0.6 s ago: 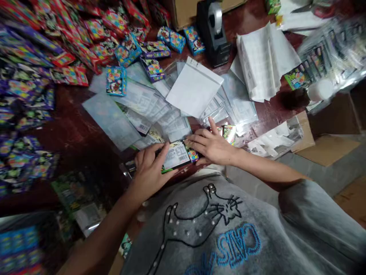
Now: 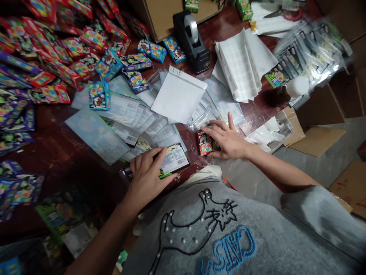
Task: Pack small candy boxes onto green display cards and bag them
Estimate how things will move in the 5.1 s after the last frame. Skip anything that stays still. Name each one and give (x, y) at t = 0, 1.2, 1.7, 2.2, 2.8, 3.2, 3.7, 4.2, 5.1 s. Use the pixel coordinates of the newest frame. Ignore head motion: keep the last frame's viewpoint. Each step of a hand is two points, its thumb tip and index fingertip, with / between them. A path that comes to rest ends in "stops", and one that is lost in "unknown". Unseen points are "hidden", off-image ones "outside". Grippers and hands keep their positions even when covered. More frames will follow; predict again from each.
green display card: (163, 163) (167, 162) (165, 157) (164, 162) (157, 156) (158, 159) (156, 161) (158, 157) (177, 146)
green candy box: (216, 141) (198, 152) (189, 145) (161, 132) hidden hidden hidden hidden hidden
left hand: (173, 171)/(167, 147) (177, 170)/(172, 145) (174, 164)/(163, 141) (158, 148)/(146, 132) unknown
right hand: (207, 156)/(200, 126) (199, 166)/(183, 138) (188, 160)/(169, 135) (165, 140)/(159, 135) (163, 138)/(162, 129) (162, 138)/(167, 129) (156, 143)/(157, 141) (160, 137)/(167, 142) (170, 77)/(170, 84)

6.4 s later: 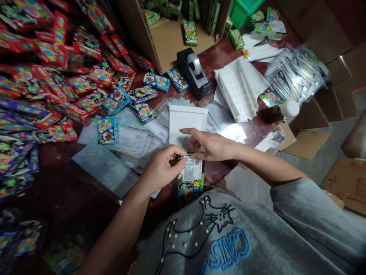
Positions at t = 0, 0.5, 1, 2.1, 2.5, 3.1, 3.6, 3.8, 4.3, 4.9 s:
green display card: (191, 177) (177, 186) (178, 187) (182, 201) (185, 204) (176, 214) (82, 255) outside outside outside
green display card: hidden hidden hidden hidden hidden hidden hidden hidden (140, 195) (135, 230)
left hand: (186, 159)/(185, 157) (168, 167)/(152, 164) (171, 197)/(155, 190) (165, 187)/(163, 186) (174, 196)/(168, 193) (152, 218)/(150, 211) (102, 267)/(85, 263) (103, 234)/(88, 225) (108, 175)/(79, 168) (140, 210)/(144, 197)
right hand: (192, 156)/(179, 135) (192, 165)/(190, 129) (186, 175)/(187, 137) (178, 183)/(173, 144) (189, 195)/(183, 184) (161, 209)/(156, 202) unknown

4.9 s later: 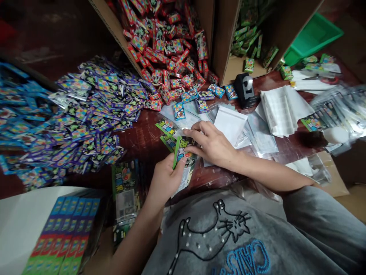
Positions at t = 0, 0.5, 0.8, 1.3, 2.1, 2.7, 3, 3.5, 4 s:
green display card: (184, 162) (194, 175) (179, 151) (188, 150) stops
blue candy box: (179, 111) (179, 111) (179, 111) (179, 111) (212, 146) (218, 161) (217, 164) (214, 155) (214, 155)
purple candy box: (206, 95) (206, 95) (206, 95) (206, 95) (230, 135) (233, 161) (228, 164) (226, 161) (226, 161)
red candy box: hidden hidden hidden hidden hidden hidden hidden (195, 84) (203, 85)
green candy box: (249, 65) (249, 65) (249, 65) (249, 65) (249, 65) (249, 65) (249, 65) (247, 63) (259, 55)
left hand: (186, 157)/(187, 155) (200, 178)/(198, 167) (182, 153)/(180, 151) (174, 145)/(154, 134) (214, 143)/(212, 135) (216, 166)/(219, 147) (214, 173)/(220, 151) (200, 78)/(202, 82) (201, 77)/(201, 70)
right hand: (184, 150)/(182, 136) (202, 174)/(201, 171) (187, 158)/(191, 153) (199, 133)/(200, 127) (221, 138)/(225, 131) (231, 170)/(229, 146) (232, 176)/(227, 160) (246, 71)/(247, 60) (246, 61)/(258, 49)

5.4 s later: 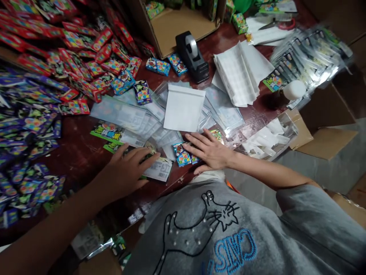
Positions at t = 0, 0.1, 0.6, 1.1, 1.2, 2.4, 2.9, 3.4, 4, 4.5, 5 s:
green display card: (148, 164) (148, 169) (155, 172) (169, 168) (169, 168) (173, 163) (176, 162) (174, 148) (179, 150) (171, 155) (172, 158)
red candy box: hidden hidden (210, 142) hidden hidden (194, 152) hidden hidden hidden hidden hidden
green candy box: (217, 135) (216, 140) (216, 140) hidden hidden (213, 147) (202, 152) (184, 126) (168, 104) (167, 132) hidden
left hand: (144, 173)/(159, 157) (148, 179)/(159, 162) (165, 179)/(156, 158) (177, 178)/(171, 155) (178, 177)/(172, 154) (180, 171)/(174, 150) (183, 170)/(177, 149) (188, 156)/(164, 131) (175, 145)/(172, 142) (170, 157)/(155, 138) (157, 147)/(161, 145)
right hand: (194, 173)/(184, 146) (189, 171)/(179, 149) (188, 171)/(179, 156) (201, 169)/(190, 149) (200, 168)/(189, 149) (209, 162)/(198, 133) (206, 162)/(192, 144) (198, 136)/(183, 119) (180, 110)/(179, 100) (180, 137)/(177, 128) (176, 144)/(177, 135)

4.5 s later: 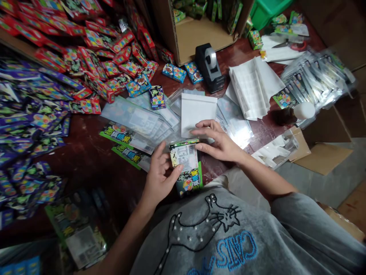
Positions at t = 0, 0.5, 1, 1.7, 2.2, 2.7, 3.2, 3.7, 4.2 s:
white sticker sheet: (198, 113) (198, 113) (198, 113) (197, 116) (197, 107) (206, 116) (207, 126) (208, 124) (208, 120)
left hand: (182, 166)/(168, 145) (170, 156)/(173, 152) (174, 153)/(173, 153) (175, 147)/(176, 148) (205, 106)/(201, 102) (203, 104)/(197, 98) (198, 102)/(189, 107) (206, 102)/(199, 106) (178, 147)/(178, 145)
right hand: (196, 148)/(192, 138) (190, 154)/(190, 144) (189, 155)/(188, 153) (205, 111)/(201, 102) (201, 117)/(200, 109) (222, 103)/(222, 99) (229, 95)/(228, 111) (228, 100)/(226, 103) (213, 129)/(208, 121)

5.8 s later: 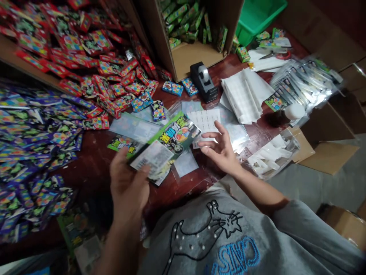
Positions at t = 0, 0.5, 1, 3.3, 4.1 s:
green display card: (164, 146) (186, 180) (180, 182) hidden (34, 271)
left hand: (150, 165)/(129, 150) (186, 185)/(171, 161) (168, 167)/(170, 163) unknown
right hand: (204, 150)/(217, 118) (191, 153)/(195, 126) (188, 163)/(193, 135) (112, 170)/(106, 149) (161, 159)/(149, 153)

